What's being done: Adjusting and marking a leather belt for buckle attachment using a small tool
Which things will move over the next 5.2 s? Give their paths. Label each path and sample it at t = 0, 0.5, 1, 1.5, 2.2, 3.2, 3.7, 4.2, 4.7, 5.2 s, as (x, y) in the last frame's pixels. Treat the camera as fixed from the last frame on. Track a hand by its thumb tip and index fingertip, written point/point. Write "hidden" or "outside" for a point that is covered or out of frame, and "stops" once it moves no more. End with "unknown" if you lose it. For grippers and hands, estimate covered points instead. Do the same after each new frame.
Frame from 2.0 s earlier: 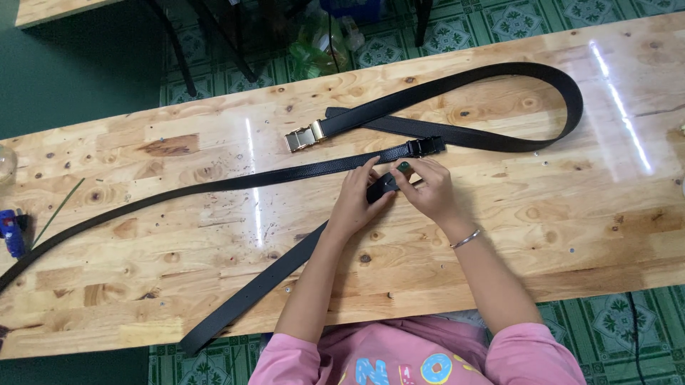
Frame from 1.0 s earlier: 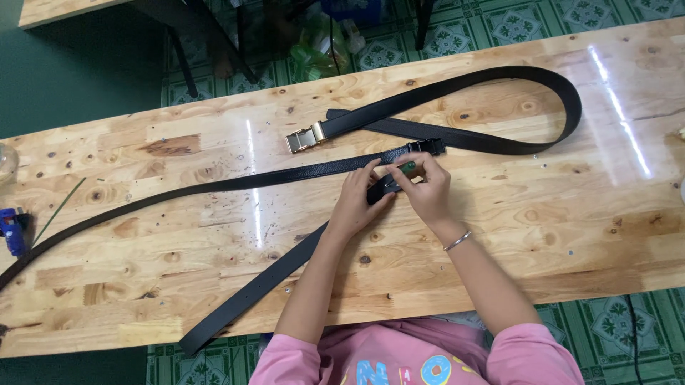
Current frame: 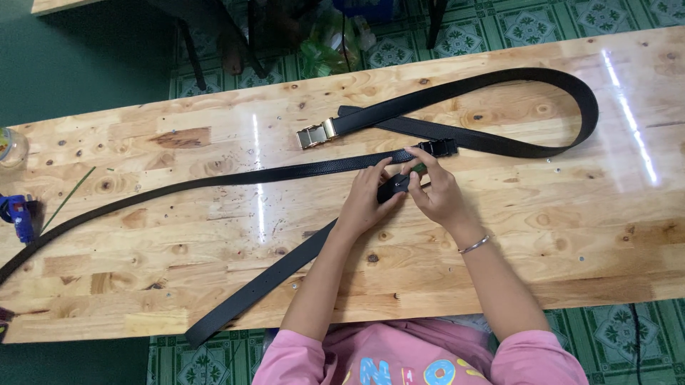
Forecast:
small green-handled screwdriver: (417, 170) (416, 172) (414, 168) (415, 166) (417, 169) (452, 149) (428, 160) (419, 166) stops
left hand: (403, 197)/(392, 159) (404, 196)/(392, 159) (402, 198)/(391, 159) (403, 197)/(392, 159) (402, 198)/(392, 160) (405, 197)/(394, 171) (404, 196)/(391, 179) stops
right hand: (413, 173)/(405, 148) (410, 175)/(402, 152) (407, 171)/(405, 151) (404, 168)/(403, 150) (401, 167)/(404, 149) (441, 150)/(457, 125) (417, 162)/(425, 141) (406, 166)/(410, 147) stops

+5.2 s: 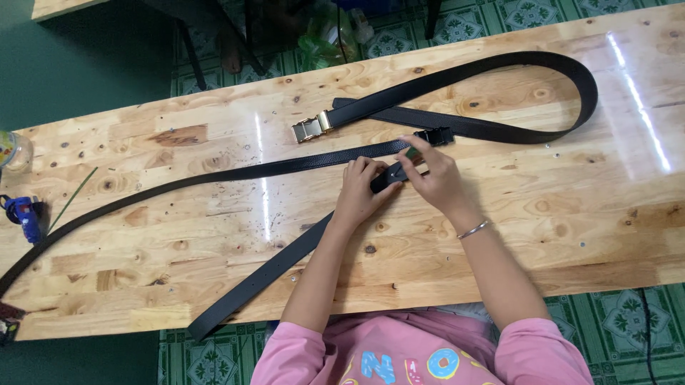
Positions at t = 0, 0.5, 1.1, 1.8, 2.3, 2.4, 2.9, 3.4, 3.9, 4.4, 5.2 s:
small green-handled screwdriver: (410, 154) (499, 115) (469, 124) (466, 129) (460, 132) (460, 131) (461, 125) (453, 125) (459, 124) (445, 128) (411, 146)
left hand: (398, 186)/(387, 169) (399, 185)/(393, 174) (405, 177)/(393, 157) (421, 147)/(415, 132) (421, 146)/(414, 133) (421, 148)/(414, 134) (421, 147)/(415, 133) (419, 149)/(413, 134) (423, 150)/(417, 134) (422, 151)/(415, 133) (411, 149)/(412, 143)
right hand: (399, 159)/(399, 139) (498, 112)/(518, 96) (469, 118)/(479, 106) (474, 122)/(481, 110) (471, 125)/(487, 116) (469, 124)/(485, 113) (465, 120)/(483, 101) (453, 127)/(463, 96) (468, 117)/(463, 111) (438, 129)/(439, 121) (403, 146)/(408, 138)

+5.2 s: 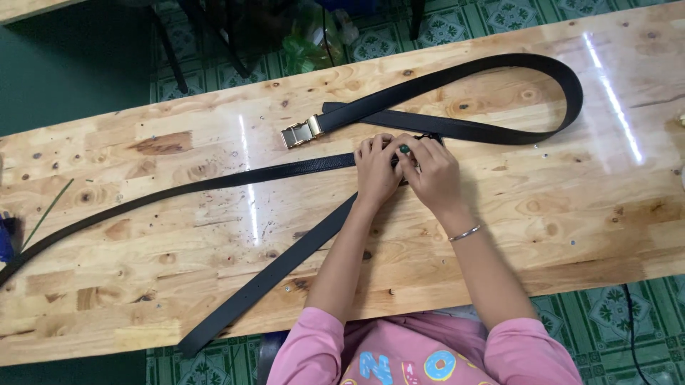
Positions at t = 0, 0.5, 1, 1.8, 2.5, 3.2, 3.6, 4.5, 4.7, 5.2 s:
small green-handled screwdriver: (405, 151) (461, 132) (455, 131) (453, 131) (465, 127) (460, 136) stops
left hand: (404, 152)/(405, 146) (417, 154)/(407, 140) stops
right hand: (397, 151)/(402, 142) (460, 128)/(455, 127) (469, 121)/(458, 122) (468, 119)/(458, 122) (482, 117)/(475, 118) (450, 121)/(468, 126) (454, 124)/(467, 128) (464, 119)/(473, 124) stops

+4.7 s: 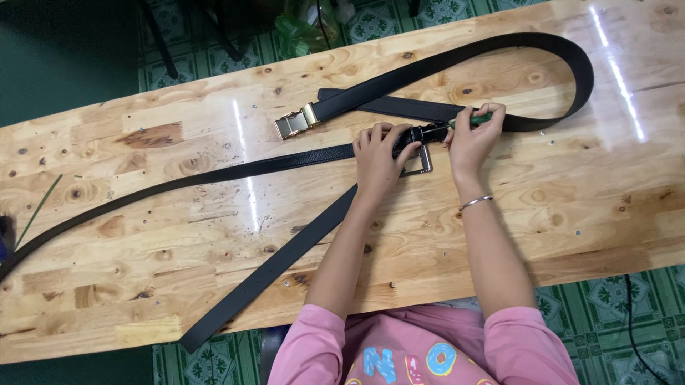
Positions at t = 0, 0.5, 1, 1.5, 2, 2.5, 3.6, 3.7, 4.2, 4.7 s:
small green-handled screwdriver: (462, 122) (465, 121) (481, 123) (478, 124) (485, 122) (480, 121) (390, 158) (378, 164) (373, 162) (372, 166)
left hand: (418, 143)/(407, 127) (420, 144)/(407, 129) (420, 145)/(422, 133) (411, 154)/(419, 134) (416, 154)/(424, 140) (389, 132)/(392, 112) (349, 146)/(325, 132) stops
right hand: (470, 107)/(477, 112) (473, 107)/(477, 112) (494, 109)/(504, 112) (492, 110)/(501, 113) (493, 109)/(504, 111) (493, 108)/(503, 110) (385, 164)/(389, 159) (373, 170)/(377, 165) (370, 166)/(370, 164) (372, 170)/(369, 171)

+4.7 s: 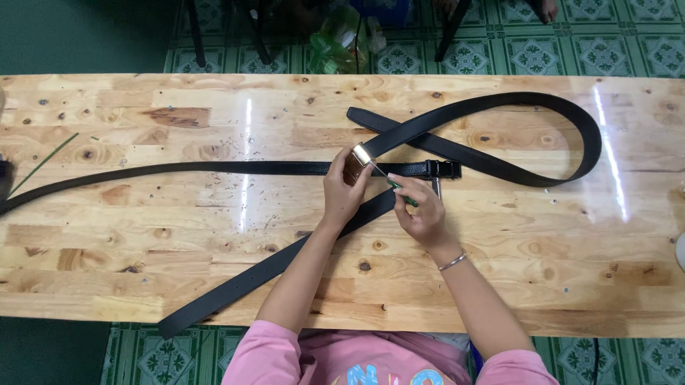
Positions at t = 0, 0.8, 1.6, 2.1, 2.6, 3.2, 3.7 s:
small green-handled screwdriver: (395, 186) (396, 183) (396, 189) (398, 189) (409, 179) (418, 171) (431, 170)
black belt with gold buckle: (506, 98) (508, 99) (512, 99) (515, 98) (520, 104) stops
left hand: (373, 164)/(354, 144) (372, 169)/(360, 145) (382, 178)/(369, 152) (383, 178)/(370, 152) (381, 172)/(364, 152) (380, 171)/(369, 159) (381, 170)/(368, 159)
right hand: (393, 190)/(392, 190) (395, 189)/(392, 176) (395, 190)/(389, 193) (399, 185)/(390, 196) (414, 178)/(401, 191) (422, 172)/(408, 183) (427, 171)/(413, 182)

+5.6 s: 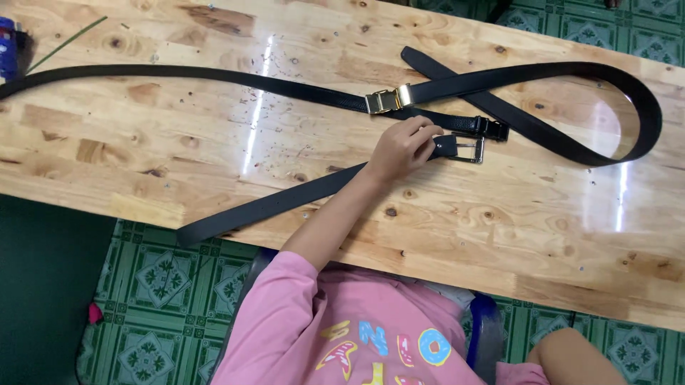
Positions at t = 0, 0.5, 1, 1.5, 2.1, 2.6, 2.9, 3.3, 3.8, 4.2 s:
small green-handled screwdriver: hidden hidden hidden (533, 176) (515, 163) stops
black belt with silver pin buckle: (330, 185) (336, 190) (336, 190) (342, 189) stops
left hand: (431, 134)/(442, 130) (438, 139)/(447, 138) (455, 159)/(455, 139) (455, 162)/(447, 140) (458, 162)/(461, 146) (458, 161)/(464, 148) (458, 163)/(464, 150) (457, 164)/(465, 151) (459, 163)/(466, 150) (457, 165)/(466, 140)

